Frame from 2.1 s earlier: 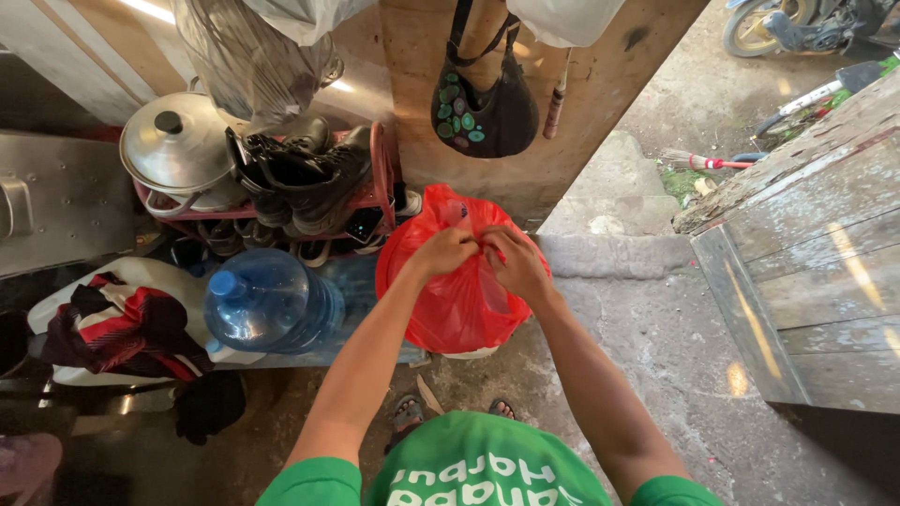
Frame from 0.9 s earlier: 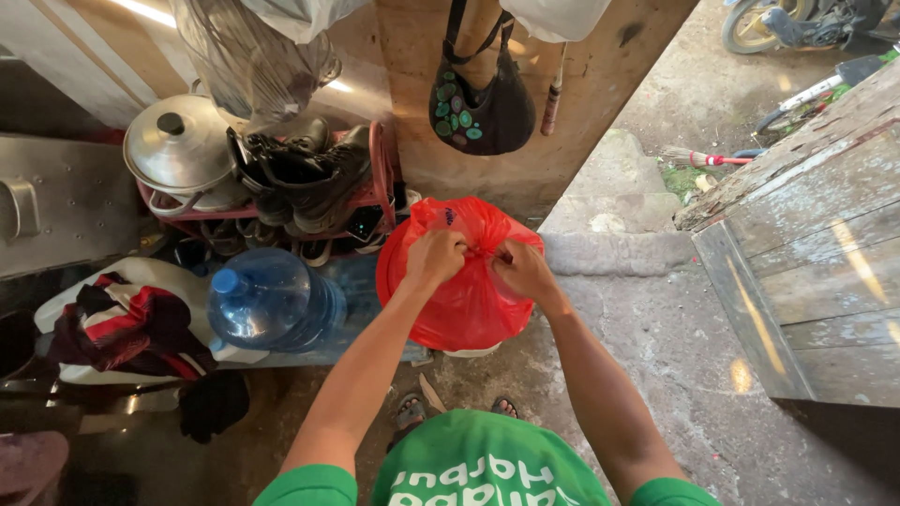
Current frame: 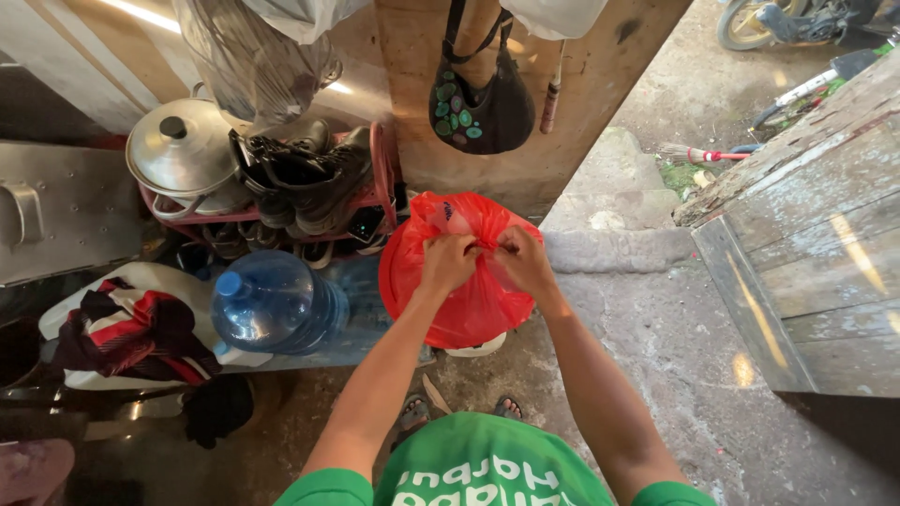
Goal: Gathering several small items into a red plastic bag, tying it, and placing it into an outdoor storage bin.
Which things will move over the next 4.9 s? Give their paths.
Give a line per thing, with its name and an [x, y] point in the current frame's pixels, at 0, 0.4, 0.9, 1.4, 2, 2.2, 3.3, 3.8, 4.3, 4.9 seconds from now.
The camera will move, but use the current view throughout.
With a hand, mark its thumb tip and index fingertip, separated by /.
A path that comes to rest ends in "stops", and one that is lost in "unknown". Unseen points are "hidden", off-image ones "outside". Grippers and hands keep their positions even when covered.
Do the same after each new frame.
red plastic bag: [471, 268] [471, 270] [477, 268] [518, 238] [505, 264] [507, 266] [515, 265] [568, 272] [693, 317] [760, 331]
left hand: [480, 248]/[476, 244] [468, 237]/[467, 244] [472, 233]/[472, 237] [472, 244]/[477, 194] [484, 276]/[449, 228] [465, 271]/[458, 243] [495, 248]/[493, 230] [570, 265]/[587, 236] [701, 296]/[717, 278] [775, 327]/[785, 309]
right hand: [499, 251]/[501, 242] [499, 257]/[500, 246] [498, 245]/[498, 254] [505, 231]/[520, 232] [499, 262]/[509, 234] [497, 265]/[514, 233] [535, 251]/[543, 233] [577, 267]/[583, 244] [706, 304]/[722, 279] [788, 324]/[804, 296]

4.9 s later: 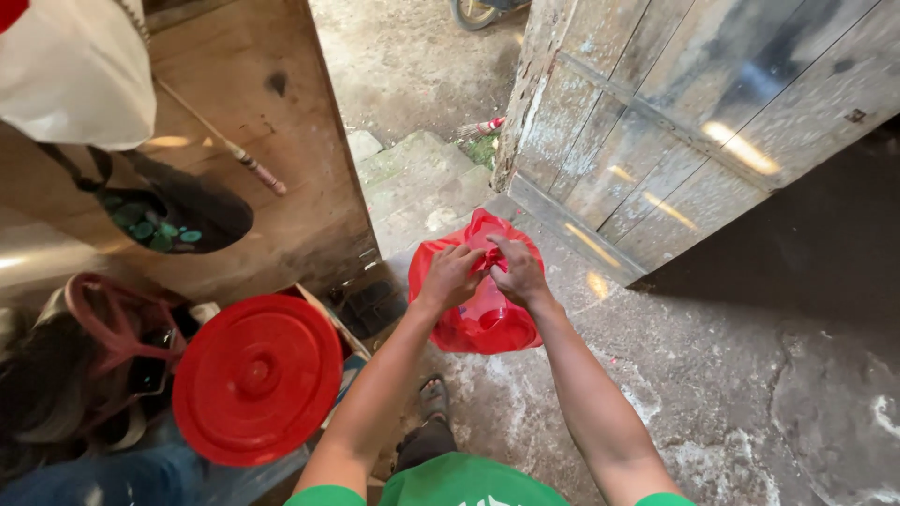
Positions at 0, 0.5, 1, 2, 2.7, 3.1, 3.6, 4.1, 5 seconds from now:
red plastic bag: [478, 282] [495, 220] [498, 159] [474, 67] [411, 38] [371, 39] [335, 28] [310, 32] outside
left hand: [485, 274]/[484, 254] [502, 208]/[503, 188] [503, 145]/[501, 137] [474, 54]/[466, 52] [420, 27]/[415, 33] [364, 9]/[362, 19] [322, 2]/[326, 9] [292, 5]/[298, 12] outside
right hand: [495, 264]/[491, 235] [508, 206]/[506, 182] [509, 145]/[509, 130] [476, 31]/[474, 30] [419, 16]/[417, 18] [403, 14]/[400, 11] outside outside outside

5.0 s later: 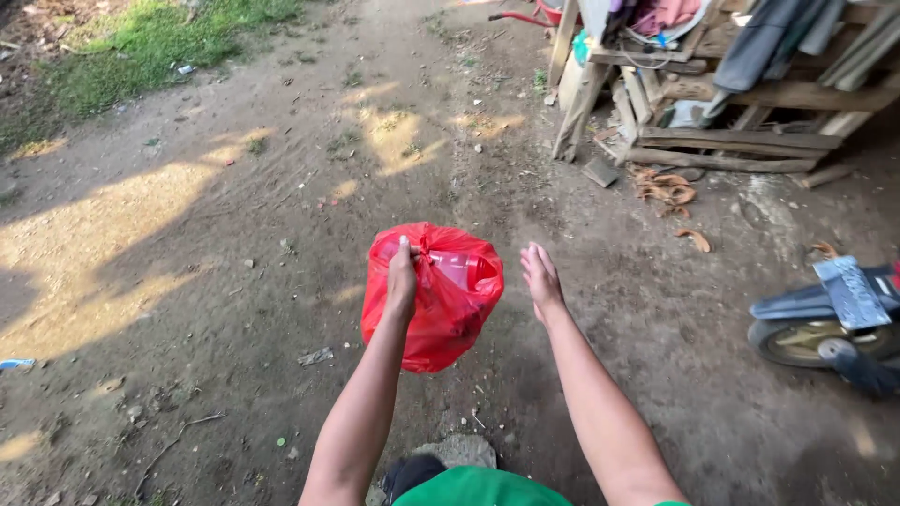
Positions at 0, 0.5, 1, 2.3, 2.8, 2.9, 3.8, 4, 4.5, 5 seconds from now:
red plastic bag: [430, 292] [408, 200] [393, 126] [385, 8] outside outside outside outside outside outside
left hand: [402, 239]/[422, 252] [385, 157]/[401, 168] [371, 90]/[384, 101] outside outside outside outside outside outside outside
right hand: [534, 249]/[531, 242] [497, 158]/[496, 158] [470, 94]/[470, 100] outside outside outside outside outside outside outside

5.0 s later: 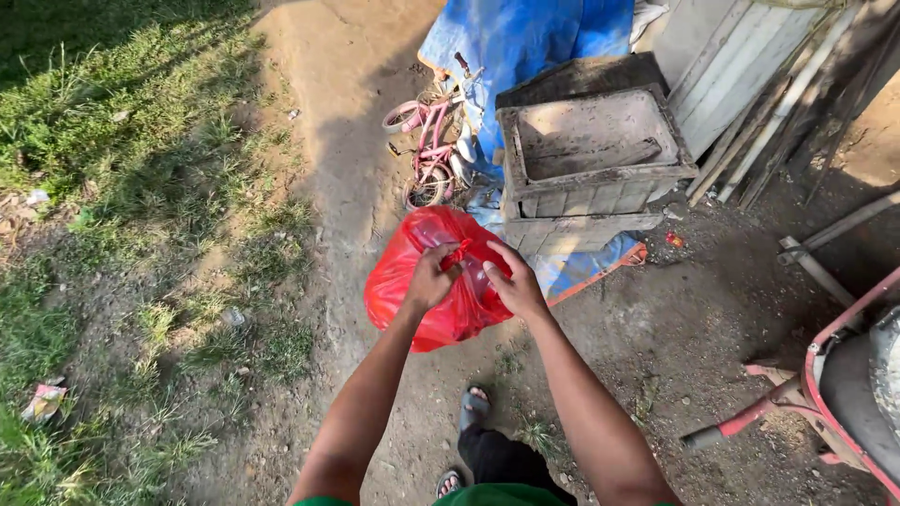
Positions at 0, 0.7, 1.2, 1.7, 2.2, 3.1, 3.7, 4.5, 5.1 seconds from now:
red plastic bag: [439, 278] [433, 195] [458, 185] [474, 149] [547, 148] [636, 122] [636, 112] [635, 114] [637, 124]
left hand: [461, 266]/[461, 244] [430, 185]/[445, 167] [457, 161]/[465, 149] [493, 140]/[499, 135] [553, 133]/[563, 132] [663, 125]/[671, 122] [666, 103]/[672, 104] [673, 106]/[670, 110] [671, 112]/[670, 116]
right hand: [487, 261]/[489, 241] [447, 181]/[454, 165] [472, 163]/[475, 156] [498, 143]/[500, 132] [562, 140]/[567, 129] [660, 122]/[672, 114] [668, 110]/[680, 105] [663, 103]/[681, 88] [666, 109]/[678, 102]

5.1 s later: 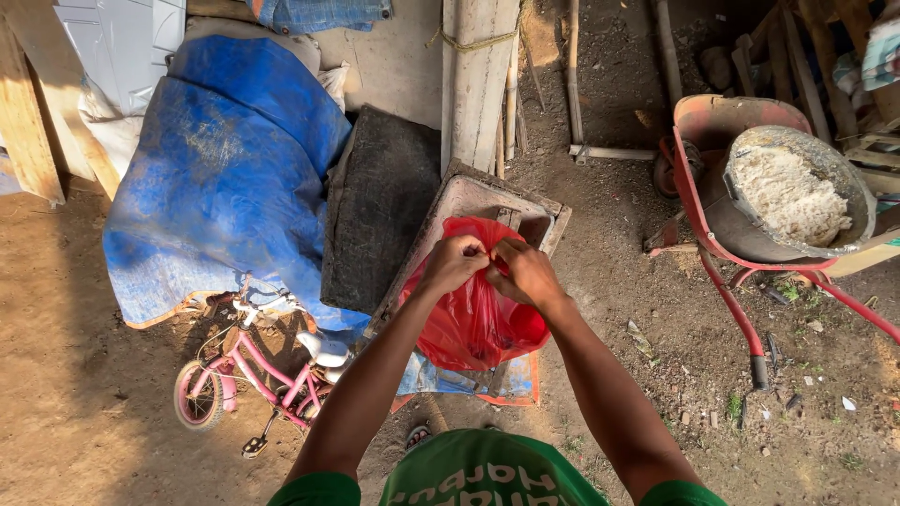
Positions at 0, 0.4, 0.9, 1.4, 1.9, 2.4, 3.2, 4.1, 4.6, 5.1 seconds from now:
red plastic bag: [474, 297] [454, 290] [461, 296] [468, 305] [470, 294] [483, 298] [496, 301] [480, 309] [481, 301] [476, 310]
left hand: [484, 257]/[481, 256] [472, 250]/[474, 252] [478, 262]/[477, 256] [482, 268]/[484, 264] [490, 266]/[487, 253] [469, 284]/[450, 269] [465, 299]/[451, 285] [466, 324]/[468, 318] [463, 319]/[465, 318] [441, 315]/[441, 309]
right hand: [495, 273]/[496, 258] [482, 279]/[485, 262] [490, 279]/[491, 261] [491, 284]/[486, 265] [492, 270]/[490, 262] [500, 281]/[501, 283] [503, 288]/[497, 292] [477, 315]/[475, 315] [472, 314]/[470, 315] [485, 319]/[483, 317]

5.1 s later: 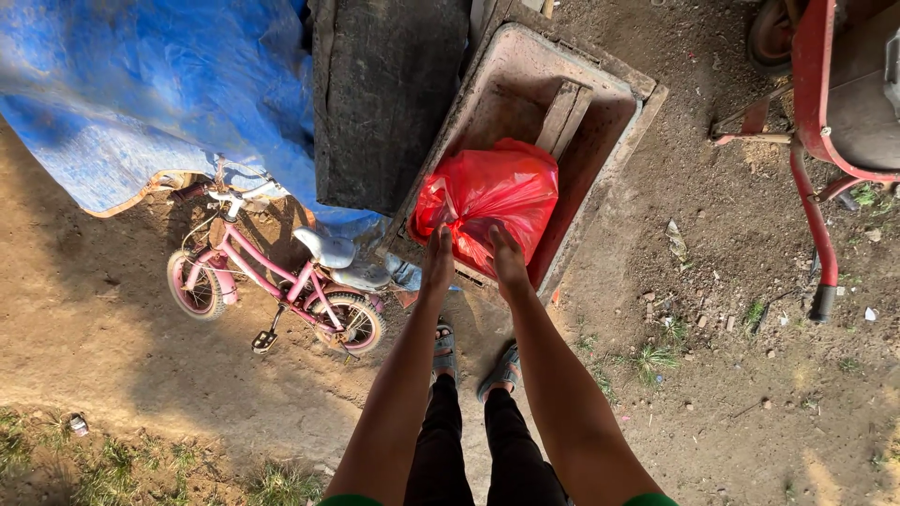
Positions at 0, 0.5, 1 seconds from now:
left hand: [444, 226]/[443, 216] [438, 231]/[443, 221] [425, 237]/[434, 225]
right hand: [493, 229]/[490, 224] [519, 227]/[512, 224] [527, 247]/[522, 242]

